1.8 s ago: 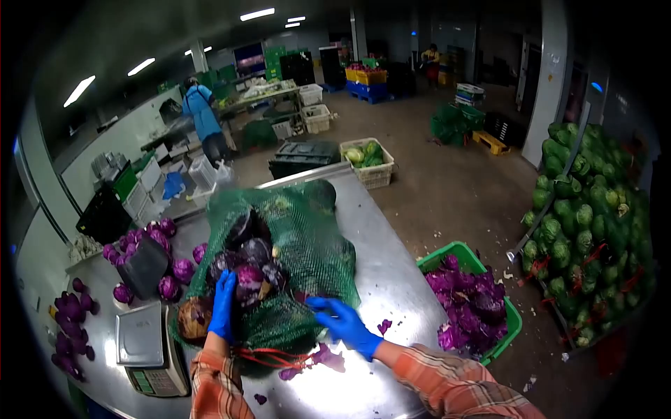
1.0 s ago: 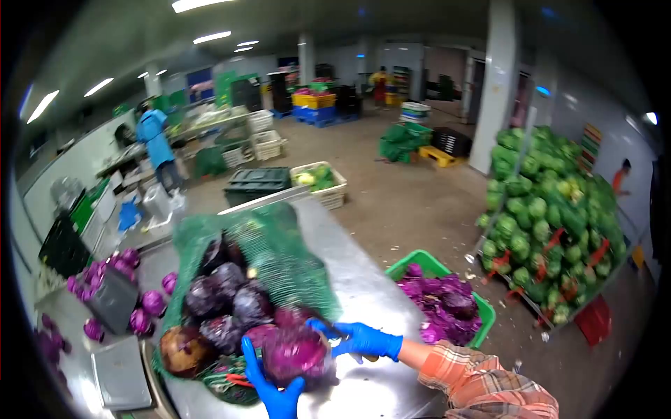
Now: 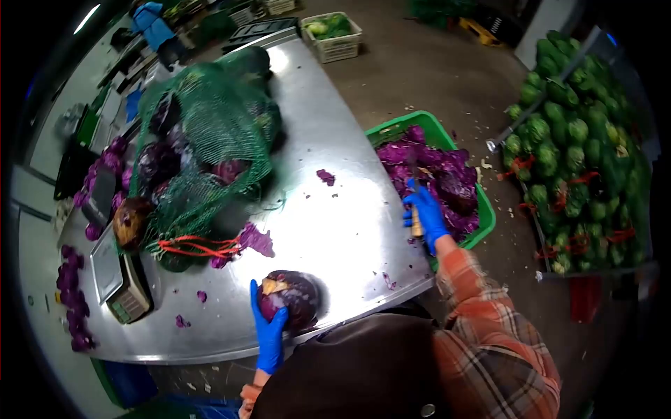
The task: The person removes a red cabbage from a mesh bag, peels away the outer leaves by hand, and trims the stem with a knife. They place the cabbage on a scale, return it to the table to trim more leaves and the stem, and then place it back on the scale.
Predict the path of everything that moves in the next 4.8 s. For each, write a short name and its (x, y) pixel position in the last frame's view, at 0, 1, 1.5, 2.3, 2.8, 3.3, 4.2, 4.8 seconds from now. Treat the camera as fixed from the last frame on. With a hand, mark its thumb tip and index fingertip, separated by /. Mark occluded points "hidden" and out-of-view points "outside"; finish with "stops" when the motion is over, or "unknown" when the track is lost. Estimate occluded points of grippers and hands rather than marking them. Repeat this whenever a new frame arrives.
red cabbage: (288, 300) (315, 267) (315, 260) (319, 249) (327, 255) (331, 229) (336, 250) (316, 241)
curved knife with wooden handle: (414, 209) (340, 260) (344, 265) (344, 216) (352, 227) (323, 197) (372, 179) (344, 220)
dark wilted outer cabbage leaves: hidden hidden hidden hidden hidden hidden (348, 204) (369, 198)
left hand: (287, 309)/(254, 283) (335, 278)/(281, 245) (335, 269)/(282, 237) (322, 262)/(284, 232) (340, 270)/(300, 228) (339, 236)/(310, 206) (348, 278)/(327, 220) (318, 242)/(292, 219)
right hand: (405, 197)/(402, 189) (357, 274)/(352, 265) (363, 274)/(360, 268) (341, 227)/(335, 217) (352, 250)/(350, 232) (352, 236)/(355, 202) (375, 189)/(374, 191) (339, 232)/(337, 208)

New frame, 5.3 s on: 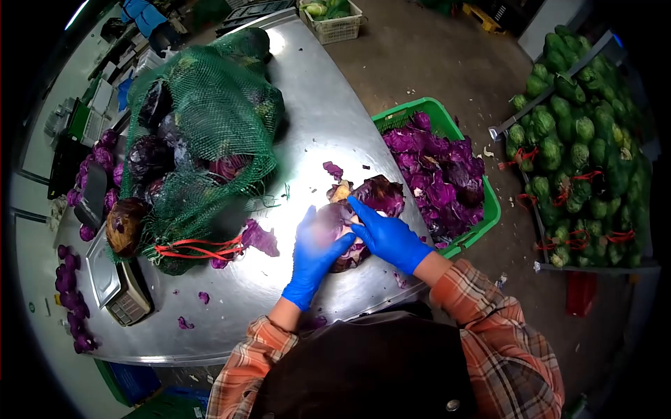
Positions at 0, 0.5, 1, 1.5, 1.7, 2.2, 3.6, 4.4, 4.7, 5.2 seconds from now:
red cabbage: (340, 237) (337, 259) (340, 258) (339, 263) (334, 256) (341, 250) (337, 288) (324, 265) (331, 278) (325, 248)
curved knife with wooden handle: (363, 206) (367, 195) (375, 203) (385, 213) hidden hidden hidden hidden hidden (370, 223)
left hand: (350, 236)/(315, 209) (343, 277)/(306, 233) (350, 275)/(314, 231) (351, 278)/(302, 232) (350, 271)/(301, 232) (360, 264)/(312, 228) (339, 300)/(311, 257) (334, 291)/(292, 245) (341, 305)/(310, 255) (341, 266)/(289, 230)
right hand: (353, 227)/(354, 200) (358, 201)/(362, 194) (352, 268)/(353, 228) (375, 224)/(379, 212) (358, 258)/(364, 221) (364, 248)/(368, 213) (356, 222)/(361, 216) (345, 226)/(347, 225) (353, 213)/(356, 217) (367, 235)/(361, 220)

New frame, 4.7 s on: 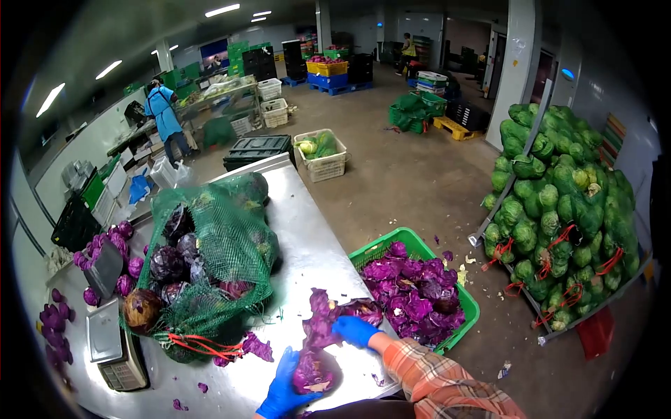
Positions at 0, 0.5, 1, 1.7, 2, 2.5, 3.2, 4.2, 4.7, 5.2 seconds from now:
red cabbage: (315, 373) (309, 352) (312, 347) (318, 340) (319, 341) (294, 354) stops
curved knife with wooden handle: hidden (346, 334) (334, 327) (317, 316) (321, 316) (309, 323) (301, 342) (318, 343) (326, 343) (312, 328)
left hand: (323, 394)/(297, 355) (322, 365)/(282, 338) (328, 352)/(288, 327) (331, 338)/(293, 318) (330, 341)/(292, 317) (301, 364)/(271, 332) (305, 374)/(261, 350) (303, 366)/(262, 345) stops
right hand: (333, 328)/(336, 332) (343, 342)/(339, 332) (325, 339)/(327, 322) (325, 322)/(323, 326) (323, 326)/(322, 330) (299, 336)/(303, 326) (308, 353)/(306, 343) (331, 355)/(332, 353) (333, 350)/(334, 353) (302, 348)/(301, 333)

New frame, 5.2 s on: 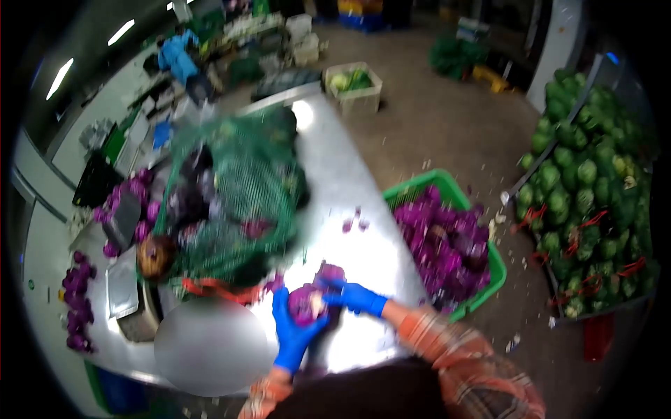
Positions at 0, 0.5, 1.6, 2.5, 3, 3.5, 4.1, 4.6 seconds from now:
red cabbage: (312, 307) (311, 304) (306, 334) (318, 327) (311, 339) (326, 320) (321, 315) (311, 337)
curved knife with wooden handle: (336, 274) (323, 257) hidden hidden hidden (353, 301) (364, 284) (375, 266)
purple cabbage leaf: hidden hidden (325, 297) (356, 270) stops
right hand: (324, 297)/(324, 279) (324, 278)/(325, 276) (341, 283)/(345, 279) (321, 308)/(316, 299) (350, 293)/(353, 279) (353, 314)/(353, 308) (373, 303)/(380, 264) (358, 284)/(352, 286)

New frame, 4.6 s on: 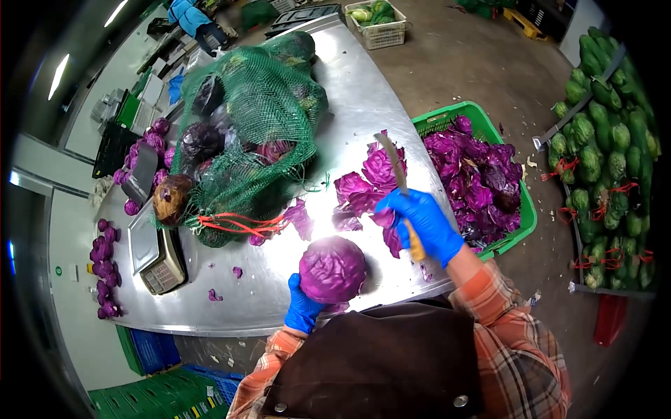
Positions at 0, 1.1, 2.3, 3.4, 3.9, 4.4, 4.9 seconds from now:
red cabbage: (332, 270) (314, 253) (358, 239) (363, 236) (358, 239) (344, 260) (345, 264)
curved knife with wooden handle: (403, 186) (413, 189) (388, 178) (378, 210) (389, 215) hidden hidden
purple cabbage leaf: (351, 188) (409, 166) (416, 168) stops
purple cabbage leaf: (383, 166) (376, 147) (386, 146) stops
left hand: (295, 273)/(319, 253) (289, 262)/(301, 237) (373, 258)/(326, 217) (385, 255)/(336, 211) (372, 258)/(326, 218) (360, 276)/(311, 240) (350, 292)/(322, 235)
right hand: (384, 206)/(377, 209) (403, 174)/(399, 178) (392, 186)/(392, 190) (377, 225)/(379, 201) (377, 229)/(382, 209) (366, 245)/(377, 215) (392, 232)/(391, 217)

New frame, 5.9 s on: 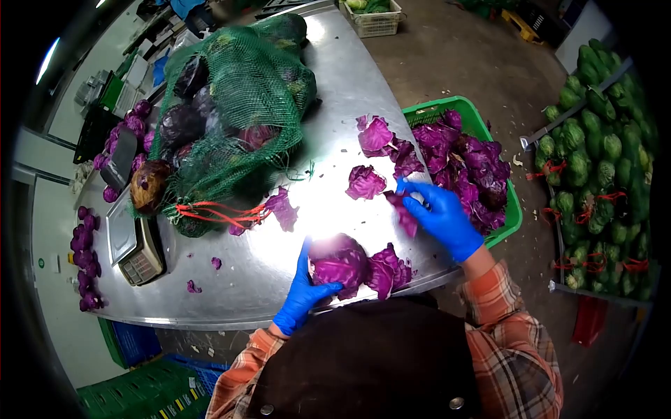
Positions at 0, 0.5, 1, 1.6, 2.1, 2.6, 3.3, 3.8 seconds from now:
red cabbage: (338, 266) (342, 264) (340, 263) (325, 256) (298, 271) (311, 273) (326, 254) (332, 258)
curved knife with wooden handle: hidden hidden hidden (388, 230) (362, 244) (329, 262) (355, 217) (372, 224)
left hand: (344, 287)/(312, 236) (352, 282)/(318, 234) (350, 288)/(317, 232) (312, 261)/(309, 240) (317, 280)/(313, 245) (292, 254)/(316, 242) (318, 267)/(306, 228) (319, 274)/(323, 222)
right hand: (398, 213)/(400, 190) (349, 256)/(349, 239) (360, 251)/(357, 236) (374, 246)/(372, 235) (362, 242)/(365, 204) (339, 268)/(337, 256) (348, 246)/(347, 232) (360, 258)/(354, 247)

